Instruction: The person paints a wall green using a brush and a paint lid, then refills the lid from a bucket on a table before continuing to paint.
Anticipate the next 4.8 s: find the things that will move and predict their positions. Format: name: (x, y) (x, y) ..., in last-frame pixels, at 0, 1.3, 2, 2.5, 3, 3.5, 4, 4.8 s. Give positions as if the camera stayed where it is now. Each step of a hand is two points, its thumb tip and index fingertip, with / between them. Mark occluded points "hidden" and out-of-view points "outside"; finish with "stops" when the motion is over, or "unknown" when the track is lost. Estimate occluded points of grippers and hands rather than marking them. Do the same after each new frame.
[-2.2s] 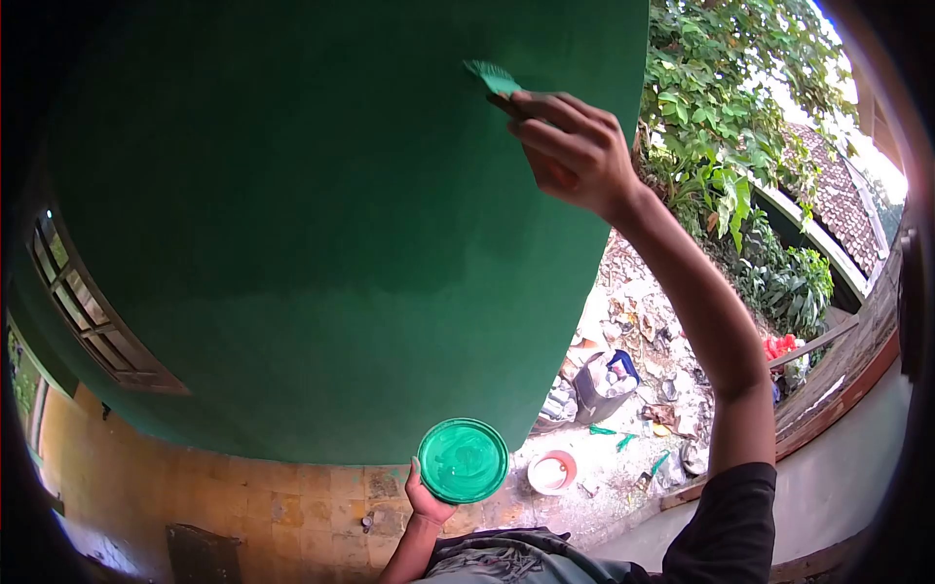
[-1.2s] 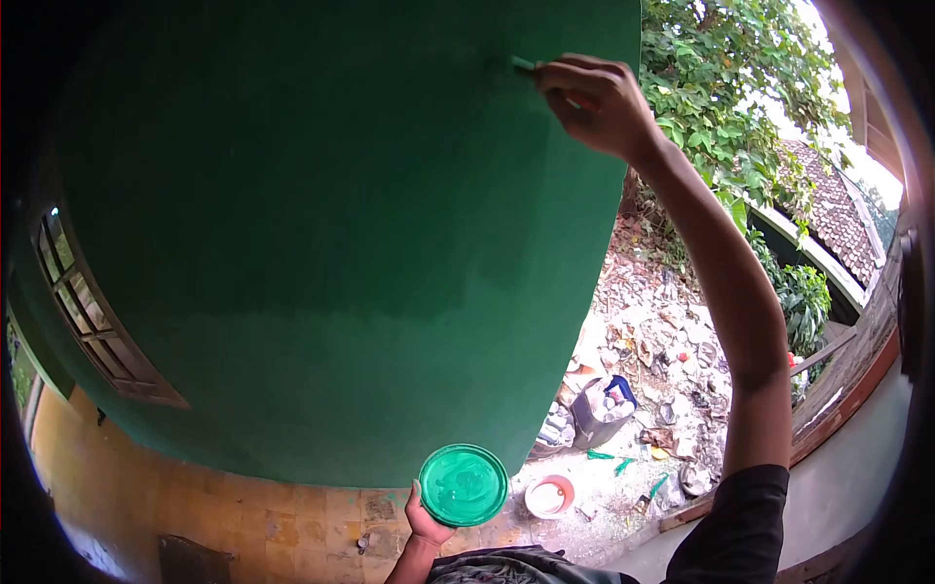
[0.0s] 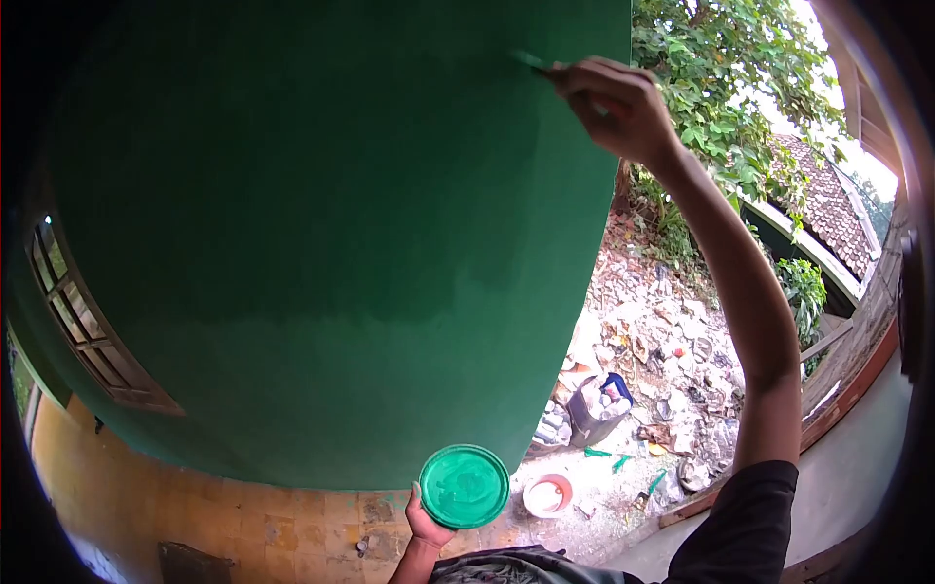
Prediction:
paintbrush with green bristles and orange-tipped handle: (546, 70) (526, 254) (530, 311) (542, 281) (517, 244) (504, 225) (494, 248) (483, 309)
right hand: (574, 90)/(567, 92) (558, 258)/(551, 263) (543, 297)/(554, 299) (551, 298)/(555, 302) (533, 285)/(532, 284) (520, 279)/(517, 277) (512, 290)/(510, 288) (503, 337)/(498, 335)

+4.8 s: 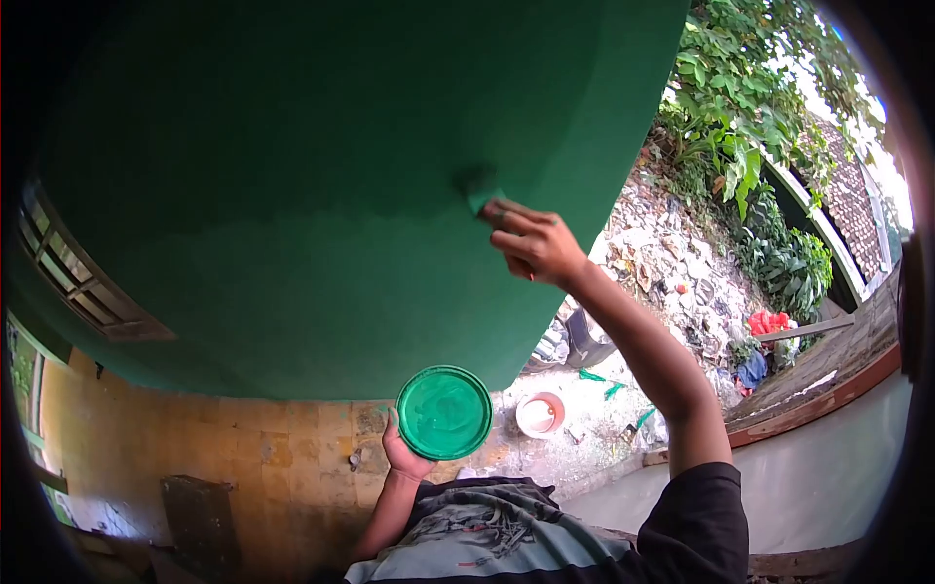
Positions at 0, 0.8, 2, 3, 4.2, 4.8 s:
round green paint lid: (444, 413) (441, 407) (442, 410) (398, 407) (389, 403) (379, 401)
paintbrush with green bristles and orange-tipped handle: (492, 209) (537, 198) (597, 146) (467, 368) (408, 379) (399, 408)
left hand: (389, 407)/(428, 390) (384, 405)/(422, 386) (387, 404)/(426, 386) (350, 403)/(383, 386) (352, 389)/(385, 383) (340, 387)/(374, 381)
right hand: (513, 243)/(508, 239) (561, 225)/(554, 223) (600, 168)/(602, 177) (477, 358)/(477, 358) (413, 373)/(417, 375) (411, 406)/(413, 407)

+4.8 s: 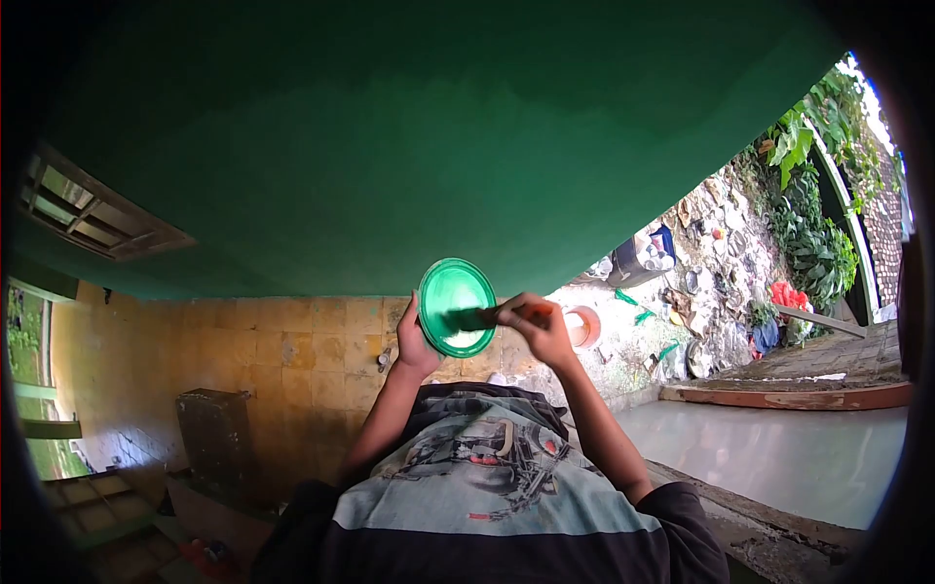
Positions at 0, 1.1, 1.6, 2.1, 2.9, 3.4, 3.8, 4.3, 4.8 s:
round green paint lid: (457, 307) (451, 306) (450, 306) (463, 313) (493, 316) (514, 321) (535, 325) stops
paintbrush with green bristles and orange-tipped handle: (486, 317) (489, 333) (521, 303) (661, 225) hidden hidden (837, 83) hidden hidden
left hand: (413, 289)/(452, 283) (409, 298)/(441, 282) (401, 299)/(434, 283) (413, 299)/(448, 286) (443, 304)/(479, 290) (468, 311)/(504, 294) (487, 315)/(527, 296) unknown
right hand: (501, 316)/(502, 316) (515, 322)/(515, 326) (553, 302)/(547, 302) (688, 262)/(675, 242) unknown

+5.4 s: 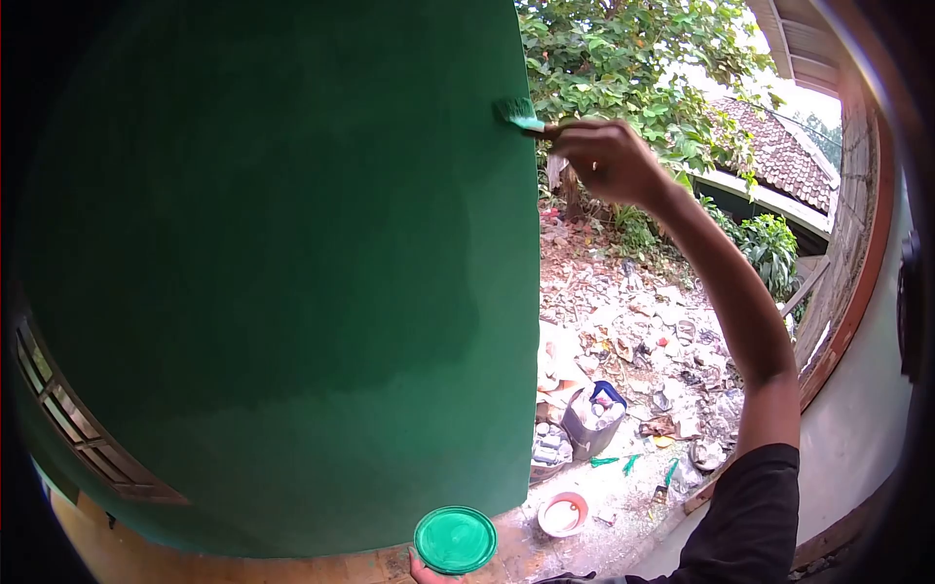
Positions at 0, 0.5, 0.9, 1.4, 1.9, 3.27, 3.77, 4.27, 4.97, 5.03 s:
paintbrush with green bristles and orange-tipped handle: (539, 128) (539, 105) (541, 126) (523, 128) (507, 145) (512, 308) (506, 323) (489, 208) (491, 235) (496, 269)
right hand: (573, 151)/(554, 157) (575, 139)/(562, 140) (566, 137)/(559, 139) (547, 166)/(533, 169) (532, 178)/(520, 171) (533, 319)/(529, 318) (526, 354)/(525, 352) (515, 243)/(516, 235) (512, 249)/(519, 255) (514, 284)/(522, 293)

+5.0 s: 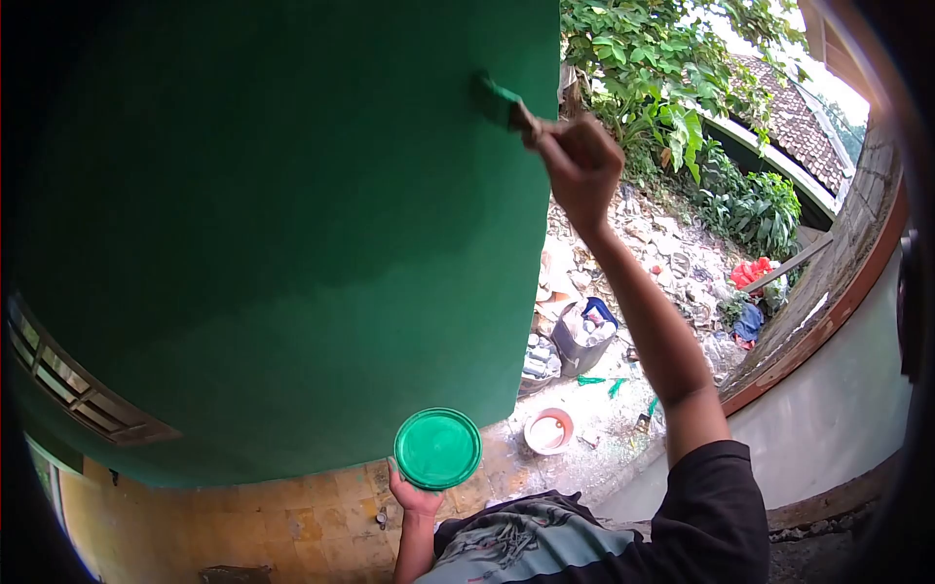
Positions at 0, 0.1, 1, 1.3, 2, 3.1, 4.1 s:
paintbrush with green bristles and orange-tipped handle: (516, 112) (517, 150) (497, 242) (519, 242) (539, 140) (524, 256) (507, 137)
left hand: (387, 456)/(415, 435) (389, 454)/(417, 434) (392, 454)/(420, 435) (389, 457)/(417, 437) (386, 441)/(417, 426) (391, 439)/(429, 430) (393, 436)/(429, 427)
right hand: (537, 129)/(545, 136) (535, 167)/(544, 178) (510, 241)/(521, 250) (545, 261)/(540, 256) (545, 163)/(551, 128) (525, 249)/(548, 271) (512, 145)/(515, 178)

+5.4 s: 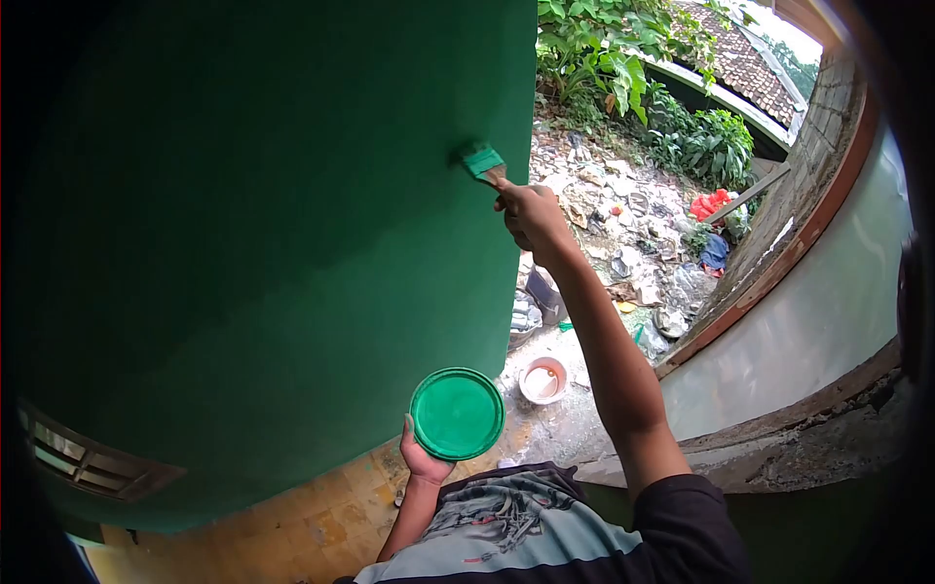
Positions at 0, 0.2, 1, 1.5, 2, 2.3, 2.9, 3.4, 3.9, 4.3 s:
round green paint lid: (457, 413) (455, 416) (453, 419) (457, 419) (461, 419) (463, 418) (431, 426) (426, 440) (418, 438) (428, 435)
paintbrush with green bristles and orange-tipped handle: (494, 174) (485, 208) (496, 244) (506, 180) (525, 87) (518, 190) (468, 345) (423, 367) (406, 375) (389, 388)
right hand: (500, 178)/(499, 206) (496, 214)/(492, 241) (501, 249)/(498, 271) (514, 190)/(505, 214) (538, 98)/(531, 131) (520, 196)/(516, 224) (474, 344)/(481, 360) (430, 368)/(444, 375) (411, 374)/(424, 379) (390, 383)/(403, 384)

